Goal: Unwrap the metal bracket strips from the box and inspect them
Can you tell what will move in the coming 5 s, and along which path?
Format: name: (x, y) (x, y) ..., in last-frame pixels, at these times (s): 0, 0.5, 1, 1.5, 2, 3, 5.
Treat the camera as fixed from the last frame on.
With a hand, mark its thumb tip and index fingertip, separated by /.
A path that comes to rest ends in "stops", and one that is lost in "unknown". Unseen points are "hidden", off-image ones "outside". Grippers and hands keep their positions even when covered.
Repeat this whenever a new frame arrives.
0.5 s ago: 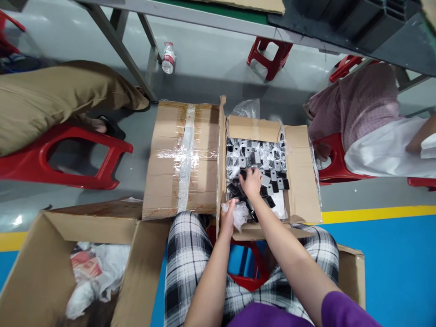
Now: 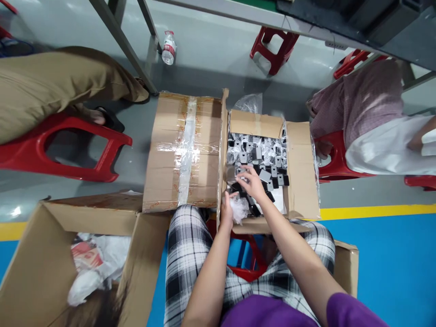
right hand: (237, 179)/(235, 179) (248, 207)/(243, 204) (241, 201)/(242, 204) (246, 177)/(245, 178) (234, 167)/(232, 164) (248, 196)/(244, 195) (242, 192)/(243, 195)

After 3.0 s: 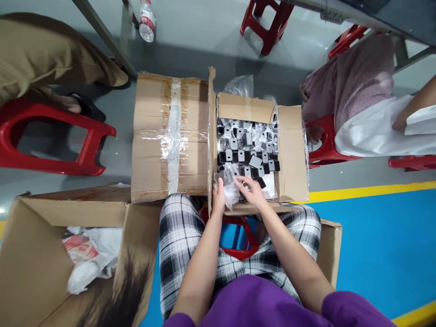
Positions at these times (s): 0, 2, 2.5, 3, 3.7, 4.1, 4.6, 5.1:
right hand: (236, 183)/(233, 182) (231, 180)/(233, 182) (236, 177)/(233, 166) (247, 156)/(243, 151) (226, 148)/(225, 147) (229, 147)/(227, 149) (240, 183)/(238, 181) (243, 172)/(248, 178)

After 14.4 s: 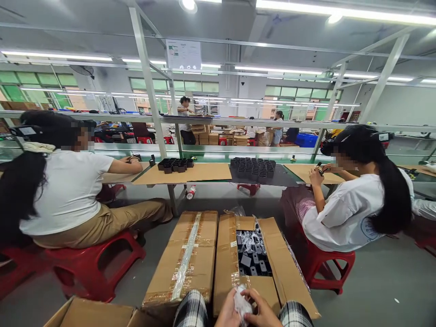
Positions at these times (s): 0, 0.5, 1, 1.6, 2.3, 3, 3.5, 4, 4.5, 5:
crumpled clear plastic wrap: (242, 304) (247, 303) (253, 303) (267, 274) (254, 279) (257, 285) (265, 305) (258, 322) outside outside
right hand: (250, 322)/(240, 298) (251, 314)/(244, 294) (262, 312)/(253, 299) (272, 274)/(274, 272) (261, 292)/(259, 276) (262, 295)/(262, 283) (271, 303)/(270, 296) (260, 322)/(260, 313) outside (270, 317)/(269, 326)

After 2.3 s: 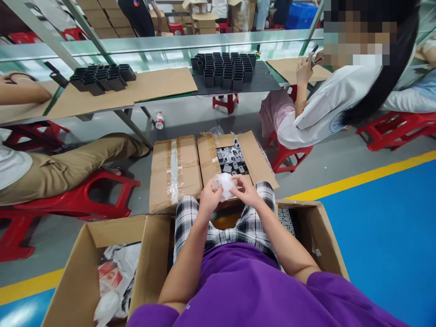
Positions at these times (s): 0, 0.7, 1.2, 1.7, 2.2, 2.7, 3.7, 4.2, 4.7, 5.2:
crumpled clear plastic wrap: (225, 185) (229, 188) (235, 198) (230, 209) (228, 218) (231, 217) (222, 203) (187, 232) hidden hidden
left hand: (225, 186)/(221, 180) (223, 190)/(225, 186) (230, 196)/(233, 191) (241, 220)/(238, 200) (234, 219)/(236, 215) (237, 215)/(238, 217) (220, 188)/(229, 187) (176, 229)/(182, 224) unknown
right hand: (231, 193)/(230, 182) (233, 193)/(233, 186) (240, 195)/(239, 191) (232, 208)/(232, 204) (227, 231)/(225, 226) (238, 206)/(238, 210) (235, 207)/(232, 200) (204, 237)/(195, 243) (223, 209)/(216, 206) (236, 177)/(237, 176)

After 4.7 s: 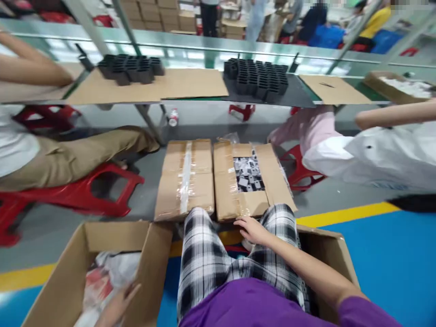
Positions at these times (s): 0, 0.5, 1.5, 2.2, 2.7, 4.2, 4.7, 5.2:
open cardboard box of brackets: (250, 178) (250, 177) (242, 185) stops
right hand: (241, 231)/(233, 225) (253, 192)/(253, 190) (253, 202)/(252, 198) (237, 202)/(236, 194) (238, 205)/(237, 195) (241, 204)/(242, 198) (243, 204)/(243, 200) (245, 204)/(247, 196)

